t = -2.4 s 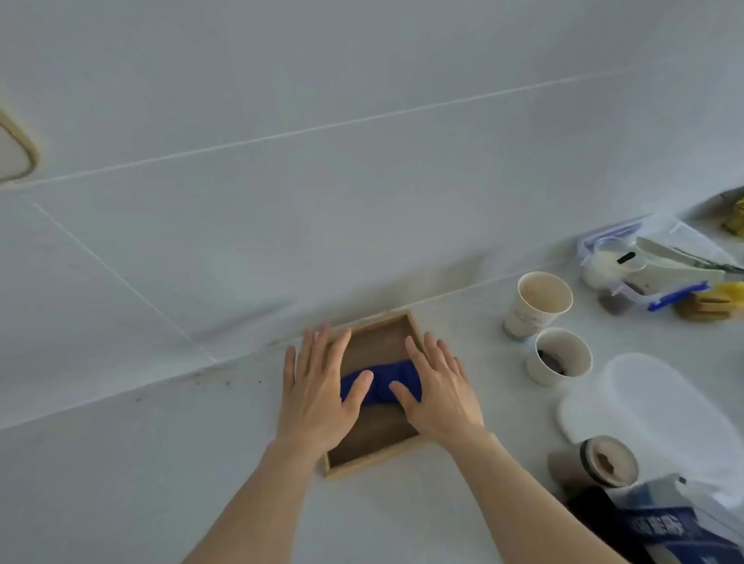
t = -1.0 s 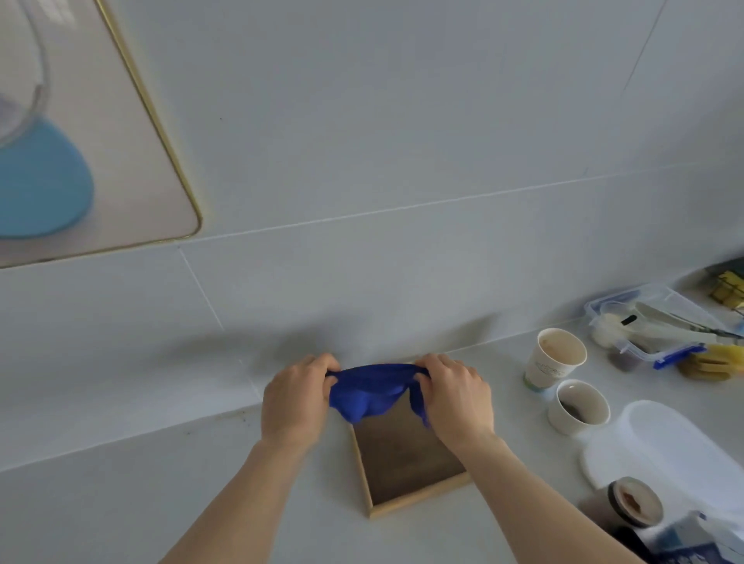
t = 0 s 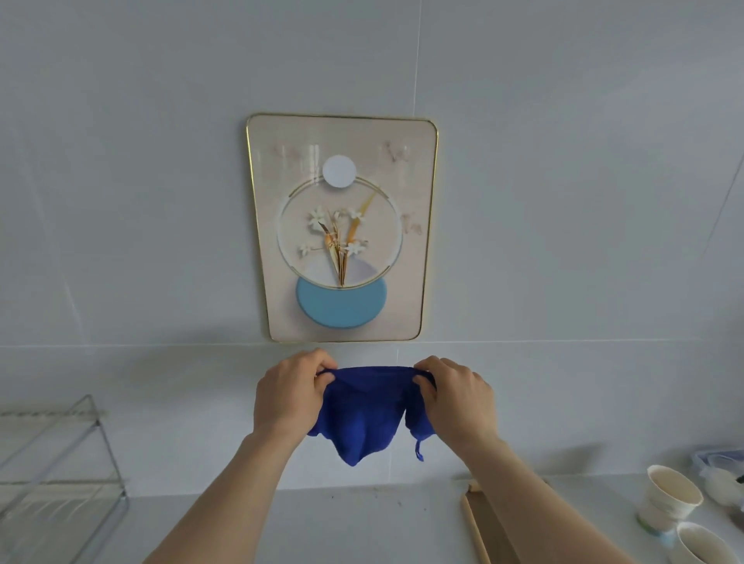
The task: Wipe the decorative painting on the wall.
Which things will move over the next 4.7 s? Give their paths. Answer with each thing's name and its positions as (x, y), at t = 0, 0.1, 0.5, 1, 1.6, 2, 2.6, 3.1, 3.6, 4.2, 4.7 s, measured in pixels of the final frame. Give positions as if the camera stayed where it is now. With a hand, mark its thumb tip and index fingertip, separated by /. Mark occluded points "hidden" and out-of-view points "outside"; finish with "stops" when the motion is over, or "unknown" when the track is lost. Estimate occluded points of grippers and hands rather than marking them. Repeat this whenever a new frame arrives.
blue cloth: (370, 407) (358, 402) (347, 379) (398, 264) (404, 180) (392, 186) (399, 285) (427, 185) (379, 127) (380, 184) (388, 247)
left hand: (322, 369)/(331, 367) (311, 363)/(321, 361) (306, 342)/(313, 339) (346, 273)/(340, 245) (367, 228)/(349, 189) stops
right hand: (427, 370)/(419, 369) (416, 364)/(410, 363) (407, 340)/(398, 341) (446, 227)/(439, 227) (433, 149)/(435, 143) (395, 194)/(417, 159) (429, 310)/(400, 269) (437, 188)/(449, 152) (400, 144)/(393, 107) (403, 205)/(390, 173) (407, 268)/(388, 239)

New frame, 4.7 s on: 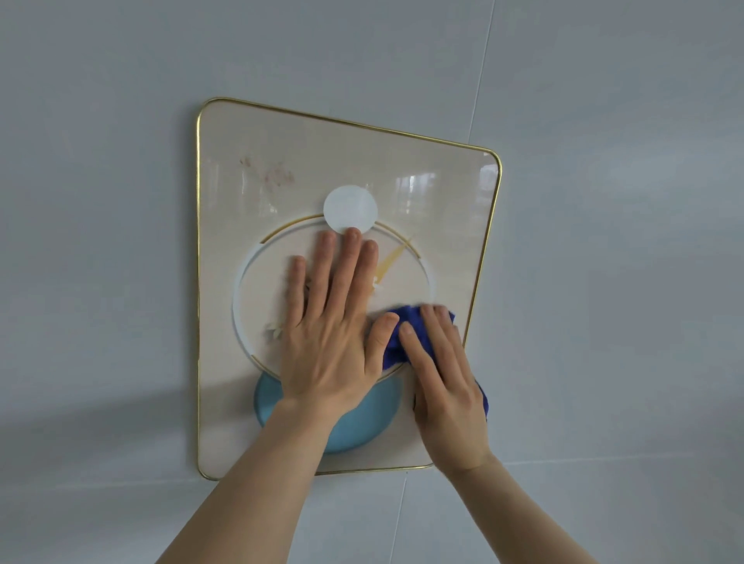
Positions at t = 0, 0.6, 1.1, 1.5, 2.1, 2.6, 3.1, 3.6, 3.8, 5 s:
blue cloth: (416, 335) (406, 439) (455, 439) (338, 118) (261, 151) (271, 205) (288, 282) (304, 326) (315, 378) outside
left hand: (387, 304)/(362, 240) (383, 305)/(362, 242) (325, 319)/(300, 253) (262, 284)/(222, 224) (255, 284)/(223, 226) (247, 287)/(218, 227) (259, 289)/(216, 225) (254, 288)/(218, 225) (258, 287)/(215, 225) (250, 344)/(224, 278)
right hand: (436, 363)/(415, 321) (466, 492)/(410, 424) (475, 417)/(460, 369) (363, 157)/(366, 67) (301, 187)/(258, 121) (313, 238)/(268, 182) (316, 303)/(290, 270) (346, 342)/(301, 311) (367, 399)/(312, 364) outside/(387, 559)

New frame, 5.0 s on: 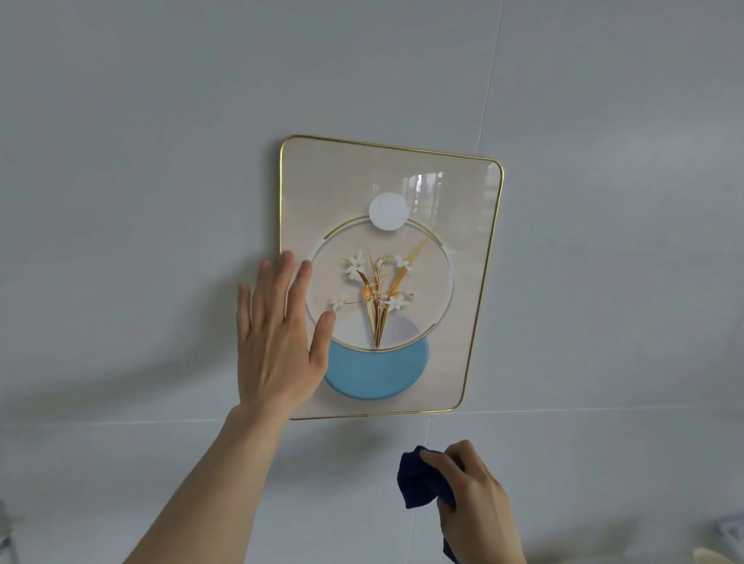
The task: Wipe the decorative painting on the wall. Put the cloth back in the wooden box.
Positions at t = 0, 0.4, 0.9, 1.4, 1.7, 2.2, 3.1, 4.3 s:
blue cloth: (423, 483) (438, 528) outside (368, 551) (378, 543) (463, 553) outside outside
left hand: (324, 310)/(300, 265) (368, 444)/(358, 408) (353, 510)/(352, 491) (334, 486)/(325, 462) (331, 497)/(320, 478) (416, 519)/(399, 494) outside/(575, 557) outside
right hand: (448, 522)/(421, 471) (444, 516)/(436, 485) (384, 559)/(388, 500) (384, 549)/(375, 503) (398, 529)/(390, 501) (482, 545)/(474, 519) outside outside

